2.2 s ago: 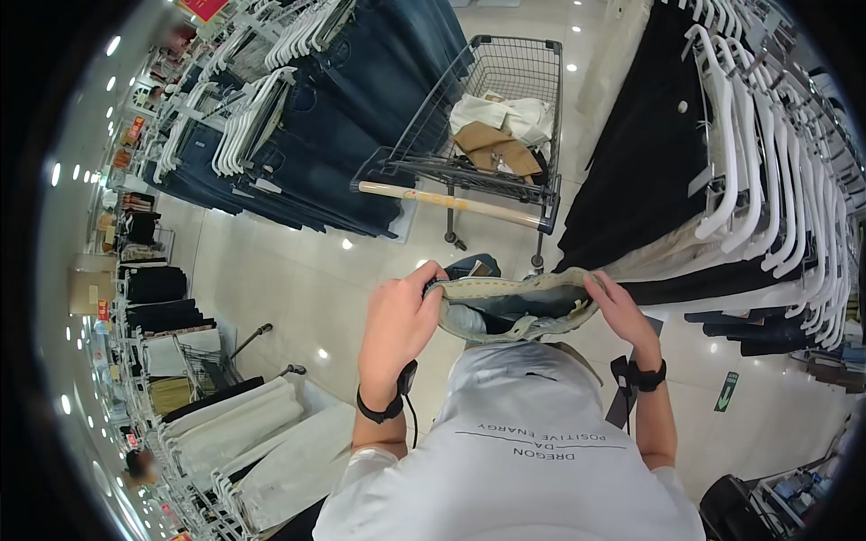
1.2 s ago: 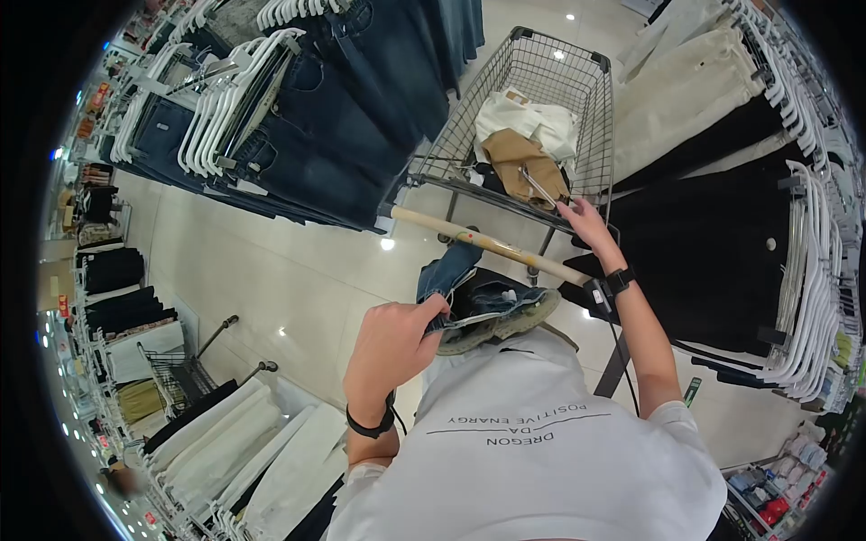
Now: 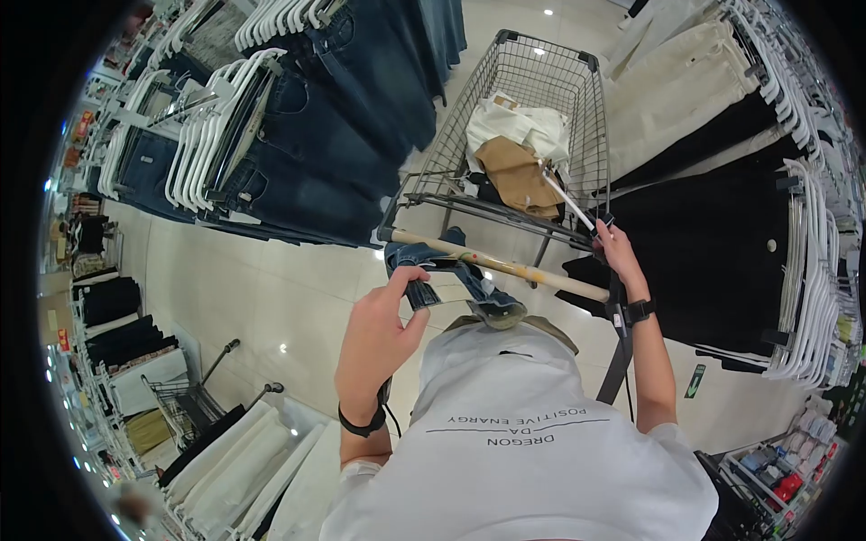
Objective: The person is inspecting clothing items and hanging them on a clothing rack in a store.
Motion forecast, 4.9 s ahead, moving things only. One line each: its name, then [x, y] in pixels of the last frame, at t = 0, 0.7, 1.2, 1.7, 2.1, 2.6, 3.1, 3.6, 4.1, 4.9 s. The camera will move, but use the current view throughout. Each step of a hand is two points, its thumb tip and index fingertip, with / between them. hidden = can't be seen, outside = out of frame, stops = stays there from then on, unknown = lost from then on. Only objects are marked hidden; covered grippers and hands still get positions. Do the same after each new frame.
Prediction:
blue denim jeans: [460, 281] [494, 298] [496, 291] [493, 284] [500, 294] [596, 398] [625, 479] [651, 484] [643, 506] [644, 507]
white clip hanger: [571, 202] [566, 199] [554, 207] [566, 160] [604, 146] [541, 228] [592, 384] [640, 415] [690, 482] [678, 474]
left hand: [412, 311]/[418, 283] [428, 323]/[442, 303] [439, 324]/[453, 303] [443, 307]/[451, 284] [439, 283]/[432, 273] [597, 376]/[598, 324] [661, 455]/[639, 459] [668, 502]/[663, 493] [660, 499]/[676, 478] [665, 489]/[664, 484]
right hand: [598, 221]/[597, 238] [592, 219]/[589, 229] [582, 223]/[586, 231] [596, 204]/[592, 203] [653, 245]/[645, 230] [615, 390]/[628, 377] [608, 481]/[640, 445] [626, 496]/[659, 464] [702, 511]/[697, 506] [694, 509]/[691, 500]

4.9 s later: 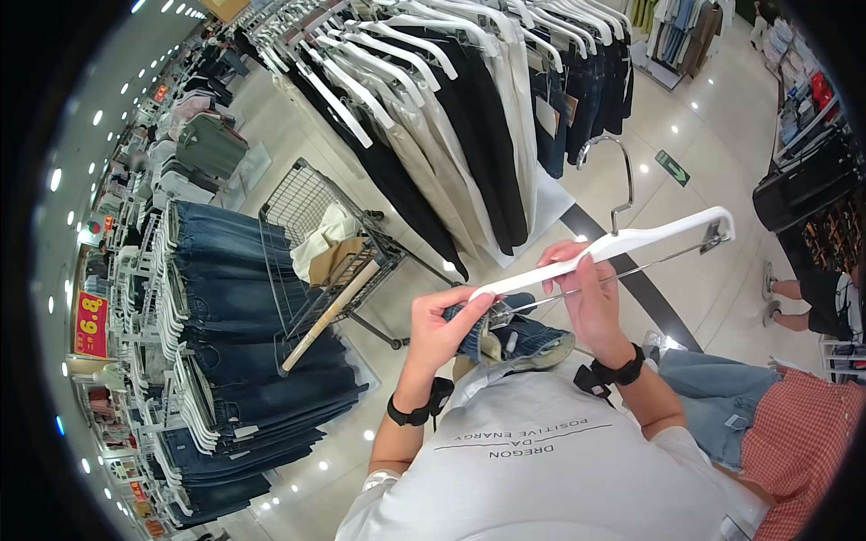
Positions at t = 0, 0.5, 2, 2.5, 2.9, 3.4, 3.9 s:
blue denim jeans: [514, 338] [440, 310] [426, 313] [499, 300] [514, 304] [523, 301] [522, 275]
white clip hanger: [609, 250] [547, 272] [572, 258] [665, 210] [687, 208] [679, 210] [645, 210]
left hand: [490, 299]/[497, 295] [463, 311]/[462, 298] [279, 282]/[317, 267] [431, 336]/[419, 297] [430, 326]/[425, 315] [443, 320]/[431, 311] [450, 244]/[455, 250]
right hand: [594, 254]/[555, 258] [588, 306]/[594, 289] [545, 272]/[532, 281] [628, 232]/[598, 265] [654, 230]/[622, 260] [657, 231]/[631, 258] [638, 225]/[622, 230]

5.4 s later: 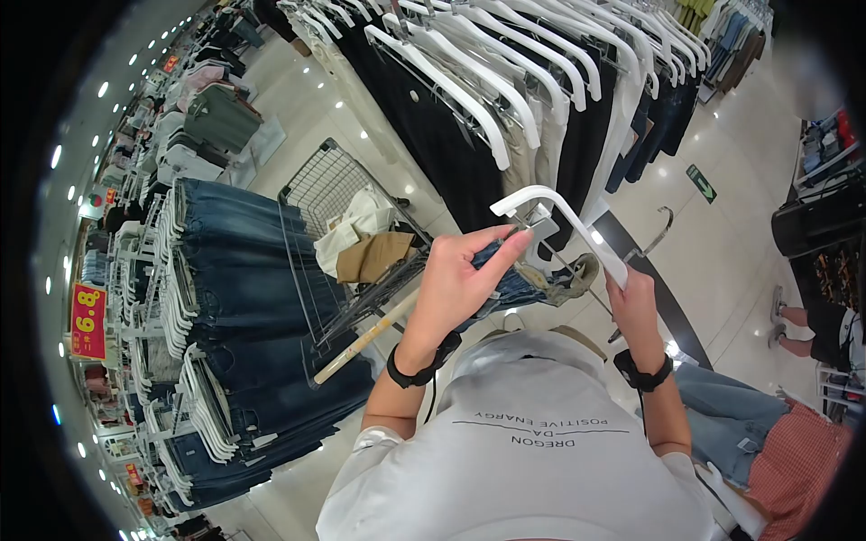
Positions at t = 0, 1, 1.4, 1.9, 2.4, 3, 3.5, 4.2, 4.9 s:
blue denim jeans: [525, 281] [476, 320] [463, 334] [476, 324] [497, 301] [505, 301] [499, 300] [494, 304] [464, 305]
white clip hanger: [595, 250] [542, 302] [538, 297] [524, 298] [543, 277] [549, 275] [539, 272] [531, 275] [504, 298]
left hand: [523, 242]/[515, 234] [507, 316]/[497, 291] [473, 298]/[453, 301] [489, 288]/[454, 288] [513, 274]/[504, 258] [526, 269]/[507, 252] [519, 268]/[514, 251] [510, 281]/[512, 254] [302, 300]/[344, 256]
right hand: [608, 275]/[609, 276] [526, 328]/[522, 283] [533, 321]/[530, 290] [515, 320]/[514, 288] [527, 298]/[527, 253] [530, 293]/[531, 264] [524, 294]/[524, 263] [526, 310]/[530, 258] [583, 265]/[582, 219]

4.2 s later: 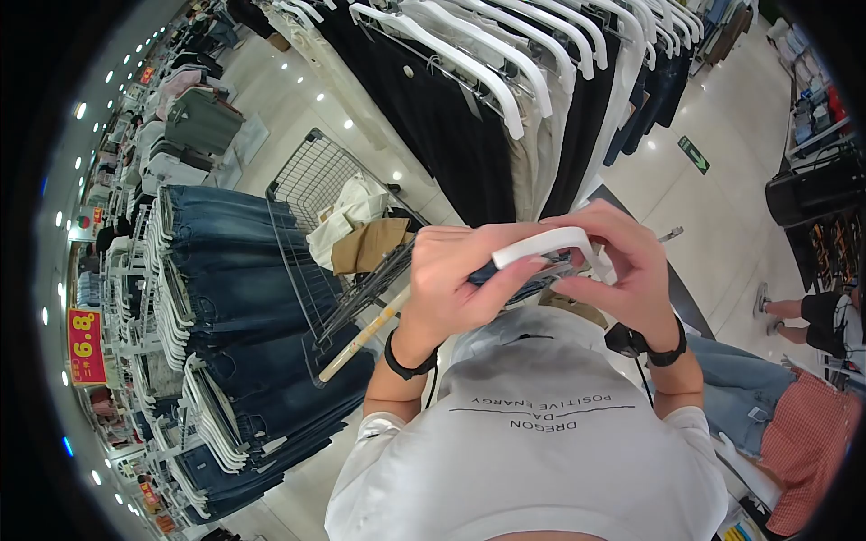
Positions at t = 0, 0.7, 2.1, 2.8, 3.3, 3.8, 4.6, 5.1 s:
blue denim jeans: [521, 284] [488, 288] [563, 266] [635, 319] [747, 303] [779, 309] [785, 317] [739, 288]
white clip hanger: [558, 250] [531, 277] [523, 196] [630, 265] [725, 275] [767, 285] [781, 284] [755, 295]
left hand: [538, 257]/[536, 229] [305, 298]/[347, 243] [412, 251]/[428, 241] [641, 317]/[637, 234] [730, 293]/[743, 258] [765, 301]/[765, 285] [786, 305]/[784, 284] [785, 340]/[796, 322]
right hand: [552, 289]/[554, 232] [597, 238]/[594, 190] [656, 278]/[661, 249] [681, 344]/[687, 324] [757, 302]/[762, 275] [789, 292]/[796, 279] [791, 297]/[800, 286] [775, 269]/[754, 286]

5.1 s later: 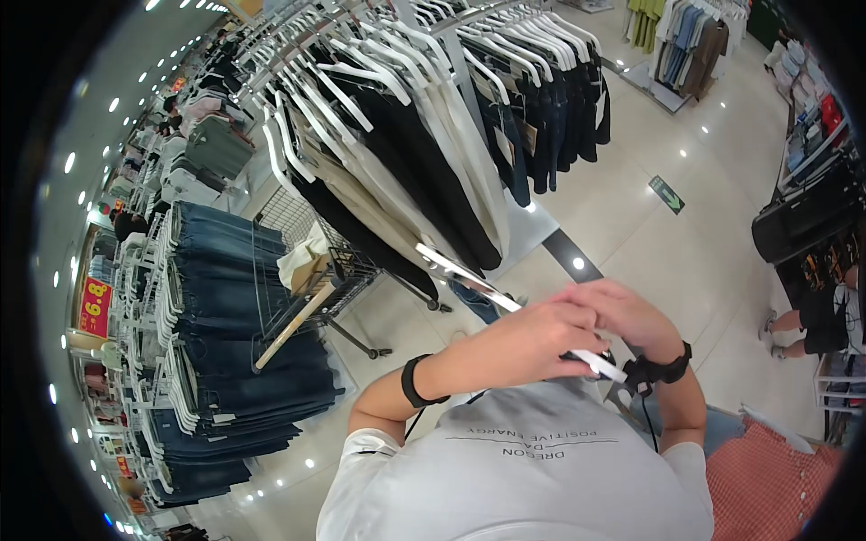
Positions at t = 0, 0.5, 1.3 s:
blue denim jeans: [480, 300] [520, 267] [569, 154]
white clip hanger: [521, 311] [551, 269] [597, 148]
left hand: [589, 373]/[610, 350] [608, 351]/[630, 332] [594, 180]/[592, 169]
right hand: [573, 282]/[551, 305] [572, 277]/[549, 281] [603, 174]/[597, 171]

